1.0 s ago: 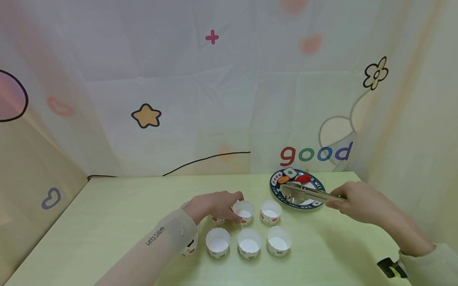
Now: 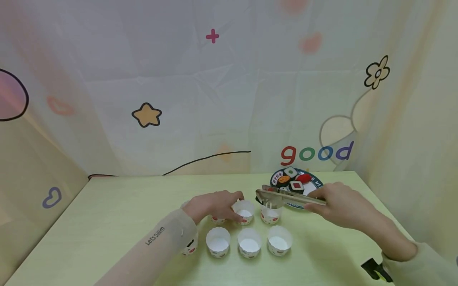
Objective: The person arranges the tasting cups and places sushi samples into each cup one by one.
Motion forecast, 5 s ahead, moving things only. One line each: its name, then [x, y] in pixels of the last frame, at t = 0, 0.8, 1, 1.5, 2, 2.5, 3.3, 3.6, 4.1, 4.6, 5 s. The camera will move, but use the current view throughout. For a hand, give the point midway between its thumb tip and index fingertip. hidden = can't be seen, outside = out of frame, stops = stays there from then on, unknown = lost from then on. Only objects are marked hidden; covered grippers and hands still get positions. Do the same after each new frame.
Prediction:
metal tongs: [291, 199] [280, 203] [278, 204] [273, 206] [271, 207] [271, 207] [270, 211] [270, 211] [270, 210] [277, 206] [283, 203]
sushi roll with orange-red center: [263, 196] [252, 201] [250, 201] [246, 204] [245, 204] [246, 205] [245, 209] [245, 209] [244, 215] stops
right hand: [301, 204] [289, 207] [287, 207] [284, 212] [284, 213] [286, 210] [283, 213] [283, 212] [283, 212] [288, 209] [294, 206]

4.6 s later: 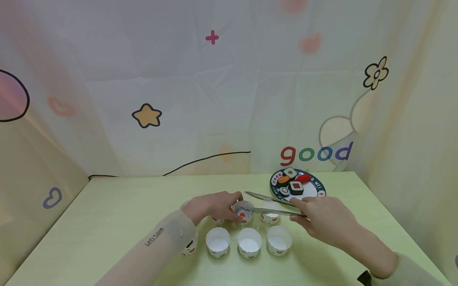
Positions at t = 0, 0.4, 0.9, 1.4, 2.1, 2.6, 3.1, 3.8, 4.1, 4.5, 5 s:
metal tongs: [276, 207] [283, 203] [293, 199] [301, 194] [312, 188] [318, 190] [317, 193] [317, 193] [317, 194] [318, 196] [320, 198]
left hand: [244, 209] [244, 208] [243, 208] [245, 208] [248, 207] [254, 204] [259, 203] [267, 203] [269, 202] stops
right hand: [288, 209] [293, 207] [302, 203] [307, 201] [320, 197] [326, 200] [325, 203] [325, 205] [325, 205] [327, 207] [329, 208]

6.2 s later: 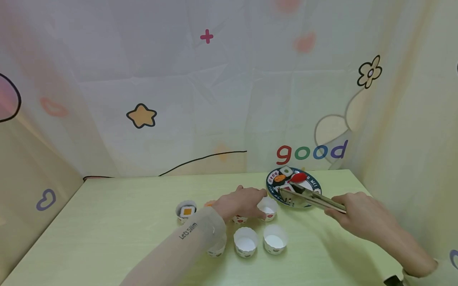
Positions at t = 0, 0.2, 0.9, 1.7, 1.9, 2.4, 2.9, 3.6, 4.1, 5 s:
metal tongs: [313, 199] [312, 198] [308, 204] [304, 206] [304, 206] [300, 210] stops
square sushi roll with dark red center: [288, 190] [285, 191] [278, 195] [273, 197] [272, 197] [269, 201] [267, 204] stops
right hand: [322, 205] [322, 206] [317, 211] [310, 213] stops

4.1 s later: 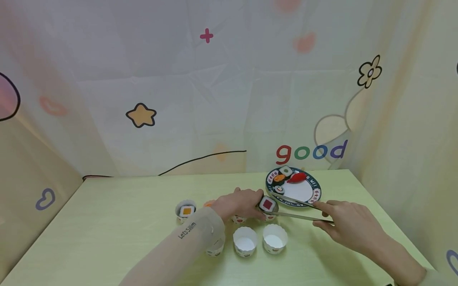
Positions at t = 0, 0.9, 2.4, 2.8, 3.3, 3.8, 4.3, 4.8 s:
left hand: [264, 206] [263, 207] [264, 205] [264, 205] [262, 204] [251, 197] [236, 196] [223, 203]

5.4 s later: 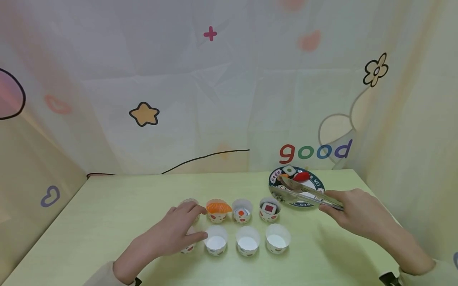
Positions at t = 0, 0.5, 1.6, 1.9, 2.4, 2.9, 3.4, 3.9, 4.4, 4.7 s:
metal tongs: [308, 194] [313, 187] [305, 193] [306, 193] [306, 190] [296, 190] [290, 191] [281, 187] [272, 188] [270, 189]
small round sushi roll: [282, 189] [282, 189] [282, 189] [283, 187] [283, 184] [270, 185] [254, 195] stops
left hand: [211, 218] [200, 223] [196, 232] [195, 235] stops
right hand: [315, 199] [320, 198] [313, 198] [312, 200] [312, 196] [305, 196] [300, 197] [290, 194] [283, 193] [281, 192]

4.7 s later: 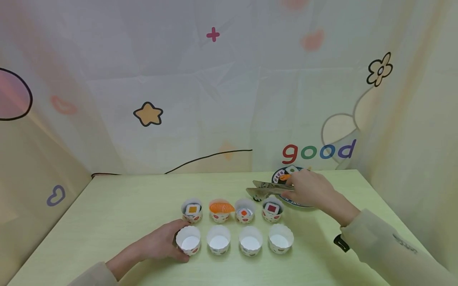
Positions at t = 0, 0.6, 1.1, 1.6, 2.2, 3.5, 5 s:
metal tongs: [273, 189] [274, 189] [273, 186] [265, 188] [249, 198] [218, 223] [210, 232]
small round sushi roll: [257, 195] [257, 193] [254, 188] [245, 189] [227, 200] [198, 219] [191, 233]
right hand: [284, 192] [286, 194] [285, 193] [281, 195] [265, 203] [238, 225] [232, 229]

